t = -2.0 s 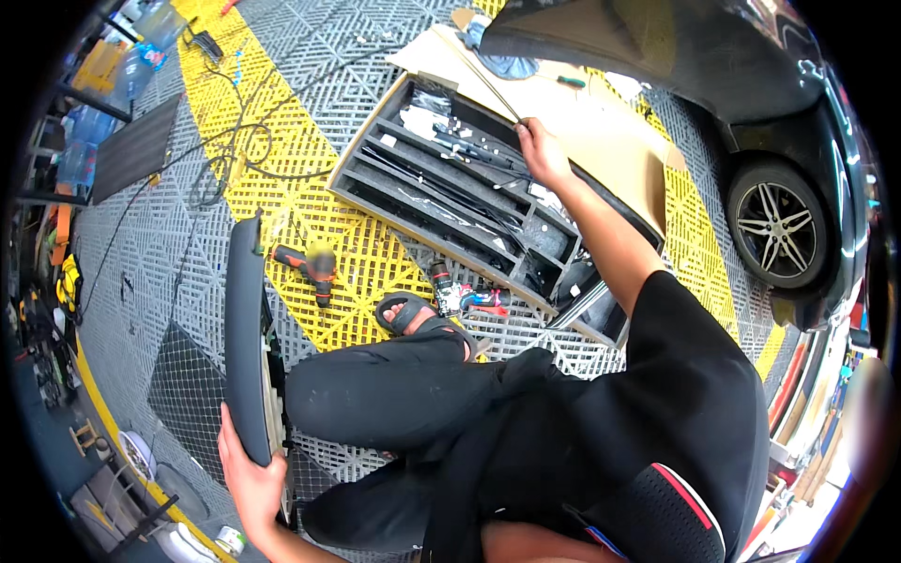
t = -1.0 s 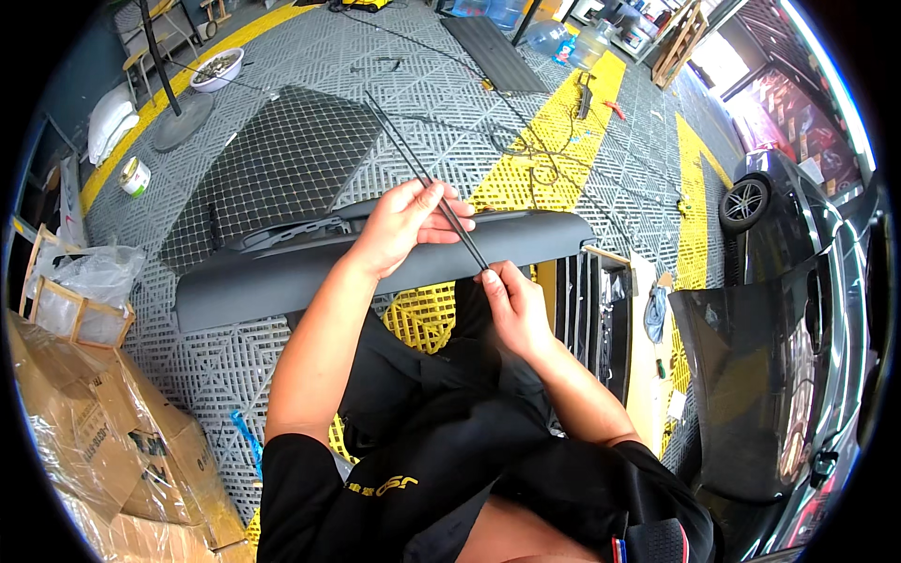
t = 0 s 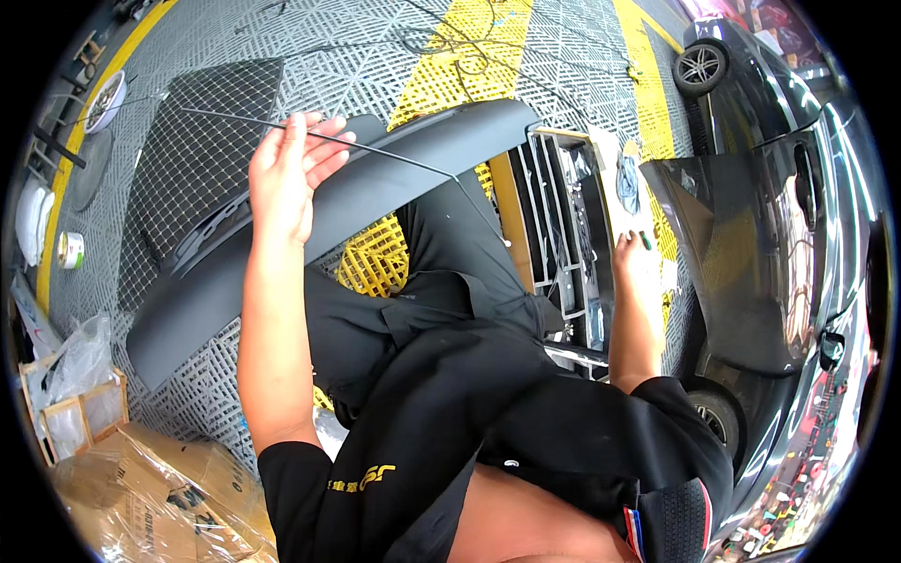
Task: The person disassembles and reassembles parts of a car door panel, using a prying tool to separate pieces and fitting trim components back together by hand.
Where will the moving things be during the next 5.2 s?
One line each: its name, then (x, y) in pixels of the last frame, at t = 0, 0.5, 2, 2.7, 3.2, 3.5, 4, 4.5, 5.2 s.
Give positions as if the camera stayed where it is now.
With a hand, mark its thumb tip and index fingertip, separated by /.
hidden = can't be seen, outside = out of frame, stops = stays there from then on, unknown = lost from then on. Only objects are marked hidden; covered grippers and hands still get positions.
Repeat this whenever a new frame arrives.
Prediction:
black car door panel: (321, 204) (321, 204) (179, 107) hidden hidden hidden hidden hidden hidden
thin black strip with wire: (324, 137) (332, 155) (695, 88) (56, 208) (54, 235) (60, 234) hidden hidden hidden
left hand: (297, 114)/(319, 119) (323, 122)/(343, 126) (100, 61)/(94, 62) unknown
right hand: (621, 232)/(630, 231) (392, 187)/(381, 163) (651, 152)/(626, 144) (124, 357)/(131, 360) (118, 393)/(134, 405) (103, 363)/(137, 396) (94, 447)/(127, 457) (89, 438)/(107, 447) unknown

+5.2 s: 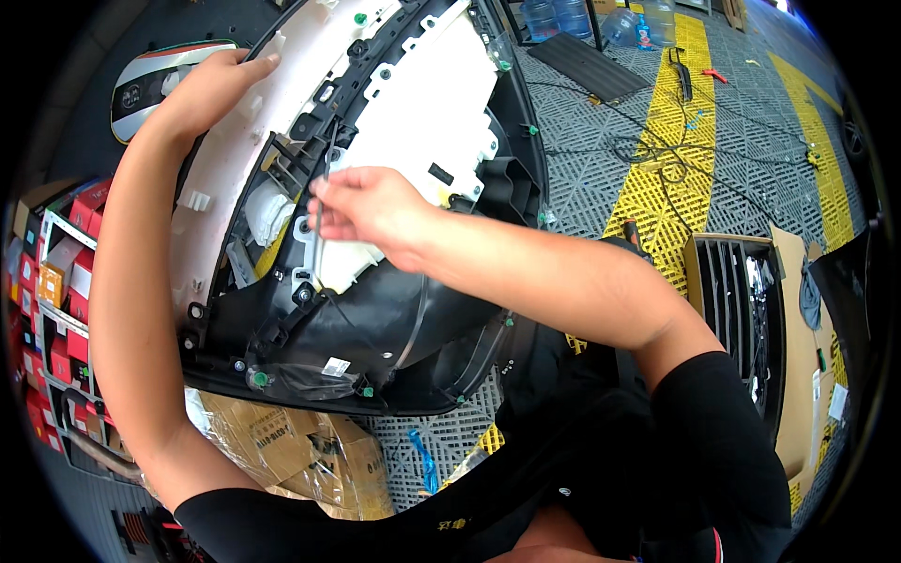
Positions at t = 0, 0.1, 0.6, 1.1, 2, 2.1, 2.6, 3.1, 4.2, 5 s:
black car door panel: (369, 162) (361, 219) (367, 136) (556, 260) (604, 305) (606, 302) (587, 301) (566, 309) (552, 320) (568, 310)
thin black strip with wire: (321, 204) (318, 176) (327, 178) (591, 158) (666, 326) (667, 325) (648, 335) (625, 337) (618, 331) (625, 325)
left hand: (273, 63)/(254, 70) (280, 65)/(251, 77) (253, 117)/(243, 55) (476, 327)/(535, 253) (600, 355)/(604, 341) (599, 351)/(604, 338) (598, 347)/(599, 341) (583, 354)/(585, 347) (562, 377)/(566, 365) (582, 375)/(581, 349)
right hand: (313, 185)/(311, 200) (317, 156)/(316, 168) (319, 160)/(321, 178) (504, 258)/(485, 246) unknown

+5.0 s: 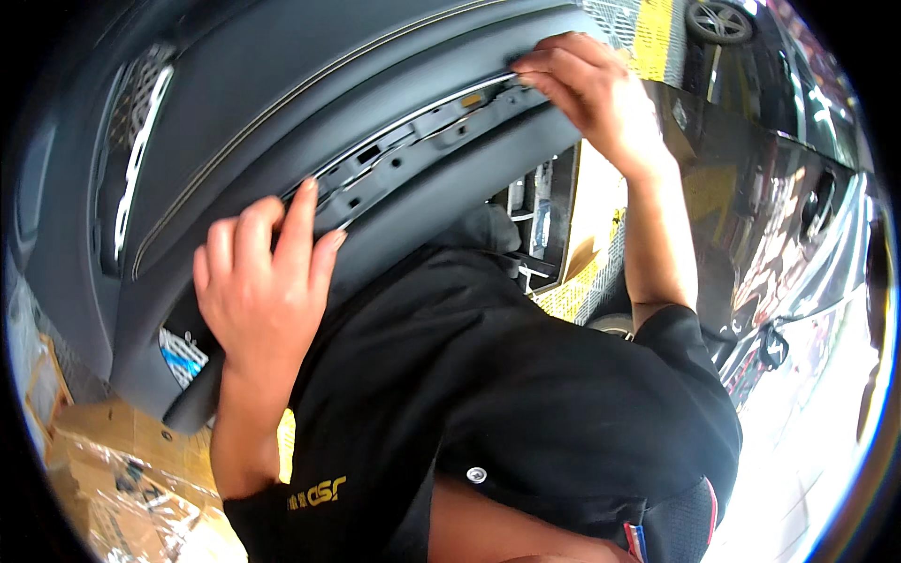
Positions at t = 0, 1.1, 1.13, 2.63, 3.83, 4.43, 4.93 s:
black car door panel: (260, 113) (370, 41) (369, 41) (398, 18) (368, 75) (327, 109) (329, 104)
thin black strip with wire: (401, 121) (457, 80) (456, 80) (488, 62) (405, 154) (388, 170) (410, 158)
left hand: (327, 236)/(309, 188) (305, 228)/(283, 183) (304, 228)/(283, 183) (466, 114)/(474, 68) (327, 204)/(341, 168) (341, 205)/(354, 174) (424, 190)/(431, 158)
right hand: (532, 78)/(533, 62) (573, 65)/(574, 45) (571, 67)/(572, 46) (579, 43)/(605, 2) (506, 151)/(530, 102) (481, 157)/(515, 107) (480, 154)/(511, 113)

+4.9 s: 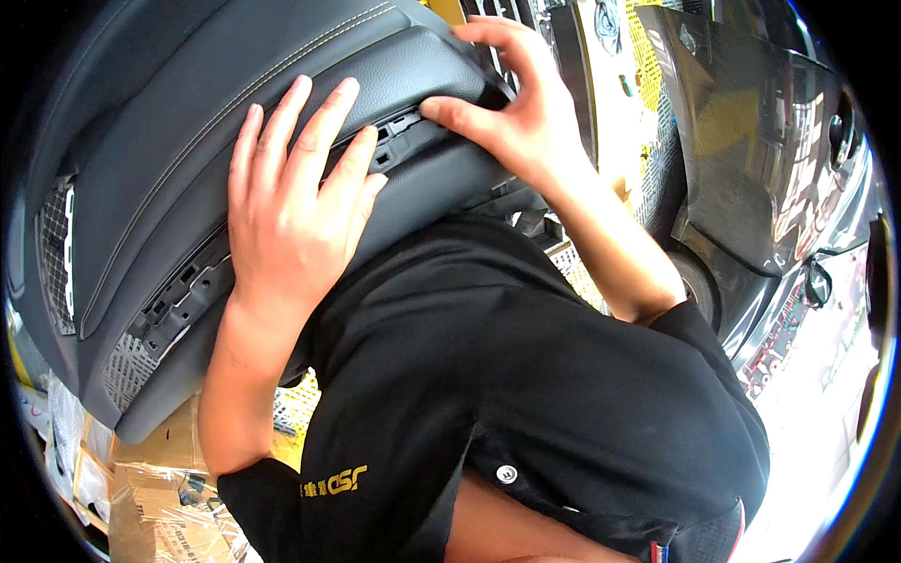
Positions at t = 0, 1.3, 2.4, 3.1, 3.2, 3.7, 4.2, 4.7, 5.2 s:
black car door panel: (218, 120) (223, 119) (183, 154) (211, 110) (192, 139) (167, 171) (161, 180) (147, 182) (167, 139)
thin black strip with wire: (338, 141) (343, 141) (233, 217) (356, 128) (227, 219) (251, 198) (247, 193) (248, 188) (306, 138)
left hand: (367, 174)/(364, 132) (374, 174)/(381, 126) (393, 176)/(393, 124) (380, 169)/(384, 117) (388, 172)/(389, 119) (380, 137)/(375, 121) (373, 123)/(362, 115) (254, 234)/(239, 208) (327, 180)/(324, 137)
right hand: (434, 106)/(459, 44) (437, 135)/(430, 118) (442, 117)/(448, 107) (435, 122)/(440, 100) (443, 118)/(447, 100) (473, 102)/(477, 90) (457, 90)/(454, 71) (430, 96)/(436, 80) (381, 106)/(408, 88)

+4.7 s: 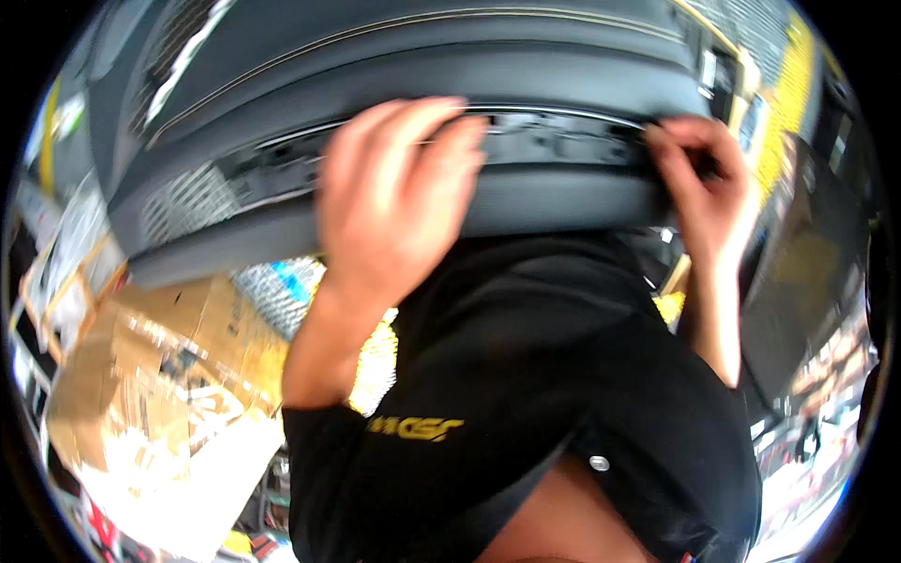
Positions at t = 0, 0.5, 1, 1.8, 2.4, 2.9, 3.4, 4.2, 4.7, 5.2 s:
black car door panel: (366, 35) (437, 10) (436, 11) (435, 18) (443, 14) (427, 15) (411, 19) (411, 17) (443, 8) (450, 12)
thin black strip with wire: (476, 108) (561, 104) (564, 101) (499, 107) (512, 107) stops
left hand: (468, 151)/(481, 120) (555, 148)/(579, 114) (552, 146)/(571, 113) (480, 149)/(486, 123) (486, 151)/(491, 109) (492, 150)/(496, 107) (498, 149)/(504, 107) (492, 146)/(505, 103) (490, 143)/(498, 103) (482, 144)/(495, 104)
right hand: (654, 134)/(663, 125) (629, 121)/(651, 120) (625, 114)/(641, 108) (635, 139)/(651, 136) (631, 153)/(644, 139) (635, 139)/(637, 130) (627, 109)/(635, 108) (630, 110)/(650, 112) (648, 146)/(649, 126) (636, 145)/(635, 131)

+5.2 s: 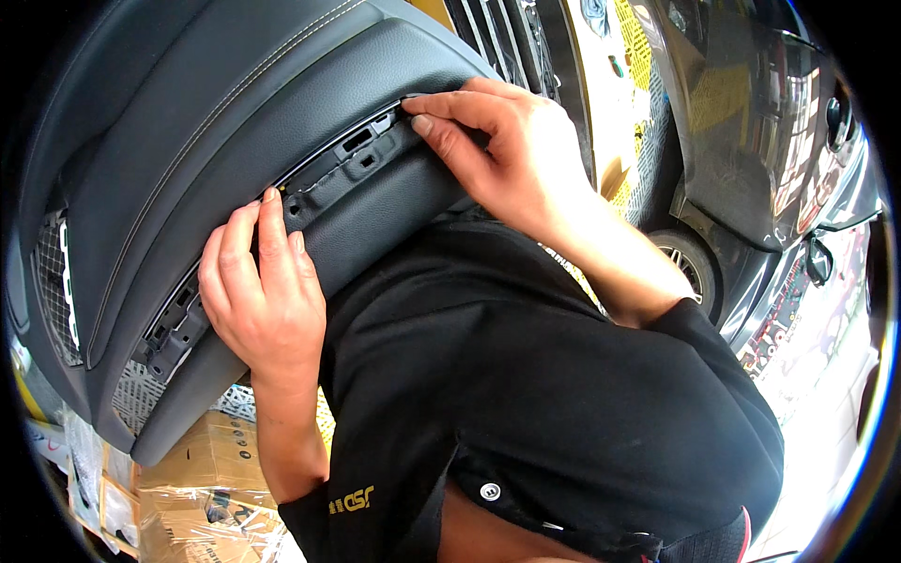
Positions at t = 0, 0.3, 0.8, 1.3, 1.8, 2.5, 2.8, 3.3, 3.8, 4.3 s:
black car door panel: (180, 155) (182, 152) (184, 151) (184, 149) (180, 155) (161, 185) (156, 202) (157, 198) (156, 193) (175, 165)
thin black strip with wire: (282, 180) (283, 179) (282, 178) (277, 181) (278, 184) (279, 179) (239, 225) (243, 214) (243, 215) (292, 171)
left hand: (285, 230)/(272, 191) (285, 229)/(271, 189) (292, 226)/(270, 191) (287, 226)/(269, 193) (289, 228)/(268, 195) (289, 234)/(271, 197) (331, 220)/(300, 182) (334, 206)/(303, 170) (332, 211)/(309, 175) (305, 220)/(283, 184)
right hand: (421, 129)/(418, 112) (418, 130)/(415, 114) (420, 121)/(409, 103) (415, 118)/(409, 109) (415, 120)/(406, 124) (415, 103)/(407, 102) (463, 96)/(450, 97) (459, 76)/(448, 80) (447, 91)/(436, 92) (406, 131)/(421, 110)

